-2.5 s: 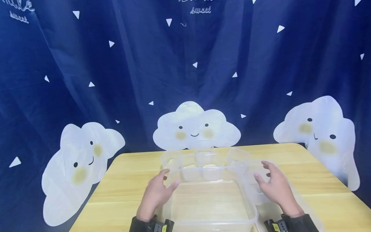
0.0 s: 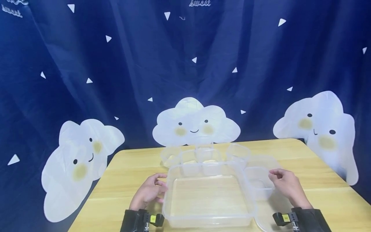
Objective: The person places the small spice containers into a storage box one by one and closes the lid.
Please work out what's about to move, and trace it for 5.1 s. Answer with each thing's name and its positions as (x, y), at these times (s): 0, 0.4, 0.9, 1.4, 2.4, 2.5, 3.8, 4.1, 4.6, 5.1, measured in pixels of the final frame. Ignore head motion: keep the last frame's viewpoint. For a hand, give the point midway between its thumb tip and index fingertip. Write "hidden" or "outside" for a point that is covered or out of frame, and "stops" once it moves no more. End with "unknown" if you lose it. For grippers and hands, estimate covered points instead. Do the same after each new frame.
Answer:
small clear plastic spice container: (257, 178) (259, 177) (261, 176) (261, 176) (262, 175) (262, 175) (264, 173) (264, 172) stops
right hand: (270, 174) (273, 173) (275, 173) (275, 171) (276, 170) (276, 170) (279, 168) (279, 167) stops

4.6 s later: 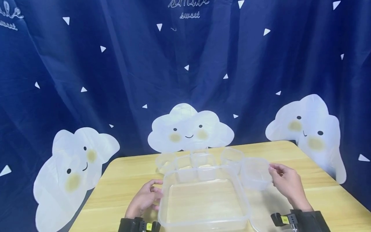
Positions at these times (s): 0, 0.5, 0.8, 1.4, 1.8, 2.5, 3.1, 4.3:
small clear plastic spice container: (256, 172) (254, 171) (255, 171) (254, 169) (252, 170) (247, 170) (237, 172) (229, 174)
right hand: (270, 168) (269, 166) (269, 165) (268, 164) (265, 164) (260, 164) (250, 166) (242, 168)

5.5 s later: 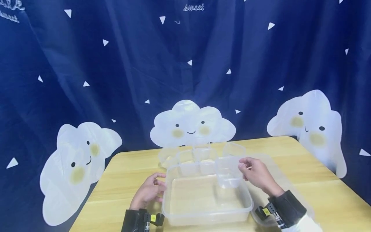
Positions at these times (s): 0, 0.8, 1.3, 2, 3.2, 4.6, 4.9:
small clear plastic spice container: (228, 172) (226, 173) (226, 173) (225, 175) (225, 177) stops
right hand: (239, 165) (237, 166) (236, 167) (234, 169) (234, 170) (237, 175) (236, 175)

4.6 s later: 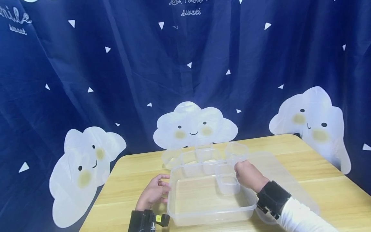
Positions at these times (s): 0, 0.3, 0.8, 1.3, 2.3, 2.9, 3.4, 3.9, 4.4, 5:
right hand: (239, 175) (238, 174) (236, 177) (236, 184) (233, 176) (235, 169) (239, 162) (244, 160) (247, 157) (248, 154)

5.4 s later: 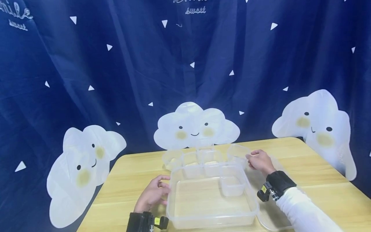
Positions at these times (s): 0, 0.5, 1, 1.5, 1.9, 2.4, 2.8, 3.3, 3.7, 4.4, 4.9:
right hand: (249, 156) (248, 157) (249, 158) (250, 159) (250, 159) (252, 160) (251, 160) (253, 158) (254, 157) (256, 155) (257, 154)

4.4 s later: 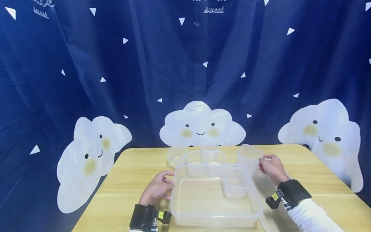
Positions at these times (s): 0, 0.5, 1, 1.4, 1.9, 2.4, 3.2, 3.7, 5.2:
right hand: (262, 159) (263, 157) (264, 157) (265, 155) (265, 154) (267, 152) (265, 151) (264, 152) (260, 159)

